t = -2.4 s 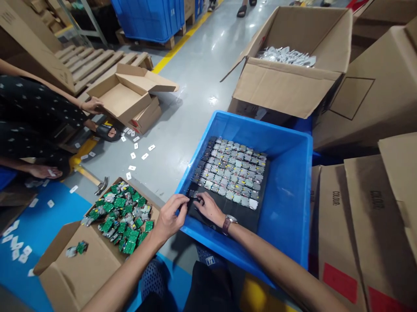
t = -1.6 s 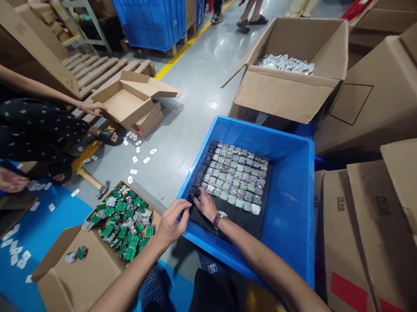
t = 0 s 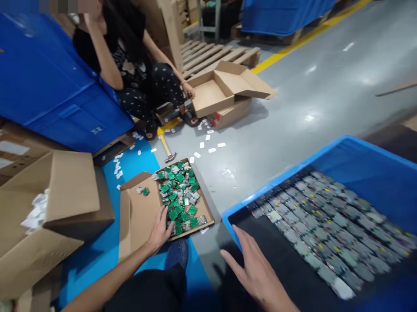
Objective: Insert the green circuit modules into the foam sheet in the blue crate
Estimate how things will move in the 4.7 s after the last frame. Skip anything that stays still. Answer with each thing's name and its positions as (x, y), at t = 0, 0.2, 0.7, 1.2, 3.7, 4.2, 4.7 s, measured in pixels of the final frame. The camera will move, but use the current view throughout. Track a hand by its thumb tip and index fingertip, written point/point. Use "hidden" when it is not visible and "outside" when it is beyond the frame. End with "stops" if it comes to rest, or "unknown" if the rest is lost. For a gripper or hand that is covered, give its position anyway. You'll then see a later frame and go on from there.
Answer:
green circuit module: (146, 192) (146, 192) (155, 206) (161, 224) hidden hidden (283, 260)
left hand: (172, 219)/(168, 205) (151, 198)/(145, 191) (159, 209)/(157, 203) (171, 235)/(166, 219) unknown

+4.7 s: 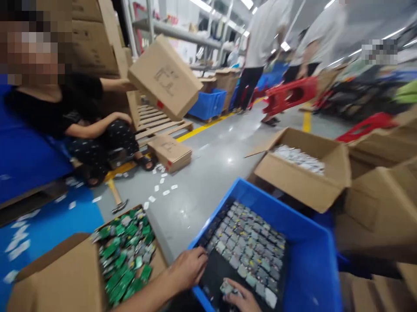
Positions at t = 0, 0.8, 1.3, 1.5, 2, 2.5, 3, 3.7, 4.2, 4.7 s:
green circuit module: (227, 289) (224, 270) (212, 254) (212, 254) (213, 260) (222, 280) (219, 265) (220, 271) (220, 276) (211, 273)
right hand: (223, 287)/(218, 278) (218, 267)/(220, 263) (211, 259)/(212, 243) (213, 258)/(210, 250) (212, 263)/(214, 261) (218, 279)/(220, 272) (219, 268)/(219, 263) (222, 279)/(227, 275) (233, 282)/(227, 275) (213, 277)/(213, 274)

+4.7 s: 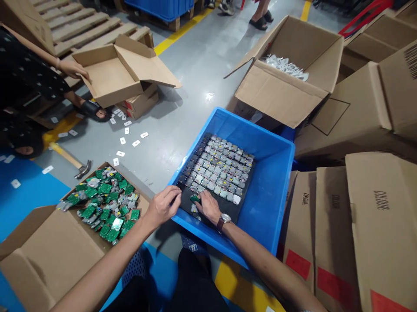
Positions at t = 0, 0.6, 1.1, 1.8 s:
green circuit module: (195, 198) (210, 201) stops
right hand: (196, 201)/(197, 199) (210, 202)/(211, 200) (206, 203)/(209, 195) (202, 202)/(204, 197)

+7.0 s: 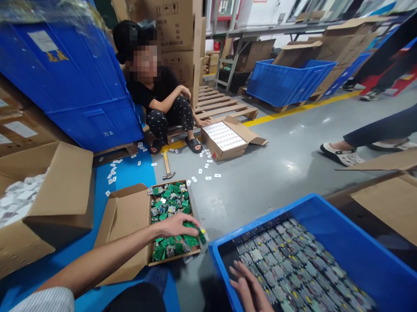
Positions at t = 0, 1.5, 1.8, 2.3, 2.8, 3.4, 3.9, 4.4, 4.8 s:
green circuit module: (203, 237) (241, 272) (246, 283) outside outside outside stops
left hand: (198, 233)/(200, 230) (243, 273)/(246, 268) (251, 273)/(251, 272) (241, 269)/(249, 270) stops
right hand: (242, 276)/(235, 260) (273, 311)/outside (253, 275)/(243, 273) outside outside outside outside outside outside

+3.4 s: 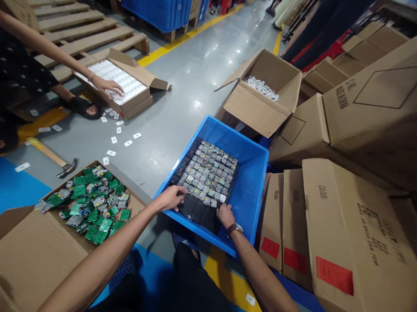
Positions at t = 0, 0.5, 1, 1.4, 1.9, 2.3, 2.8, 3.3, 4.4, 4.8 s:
left hand: (184, 198)/(188, 193) (183, 198)/(188, 193) (184, 198)/(188, 194) (184, 198)/(188, 195) (188, 187)/(188, 184) (173, 183)/(175, 183) (132, 210)/(134, 209) (119, 220)/(117, 210) (95, 217)/(90, 203) (97, 219)/(92, 201)
right hand: (219, 210)/(221, 207) (224, 211)/(221, 207) (220, 212)/(219, 211) (220, 210)/(218, 211) (181, 203)/(180, 197) (172, 203)/(176, 201) (170, 195)/(171, 197) (170, 198)/(169, 200) (165, 216)/(163, 207) (165, 217)/(164, 207)

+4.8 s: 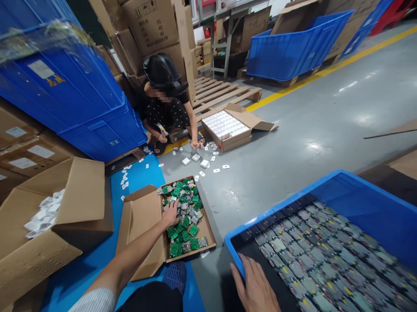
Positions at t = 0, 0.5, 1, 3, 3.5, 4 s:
handful of green circuit modules: (173, 206) (173, 206) (176, 215) (258, 257) (255, 260) outside
left hand: (177, 217)/(179, 202) (175, 222)/(181, 211) (183, 215)/(182, 208) (254, 250)/(270, 249) unknown
right hand: (234, 266)/(234, 253) (235, 266)/(234, 254) (235, 267)/(235, 252) (253, 273)/(256, 252) (250, 252)/(258, 266) outside

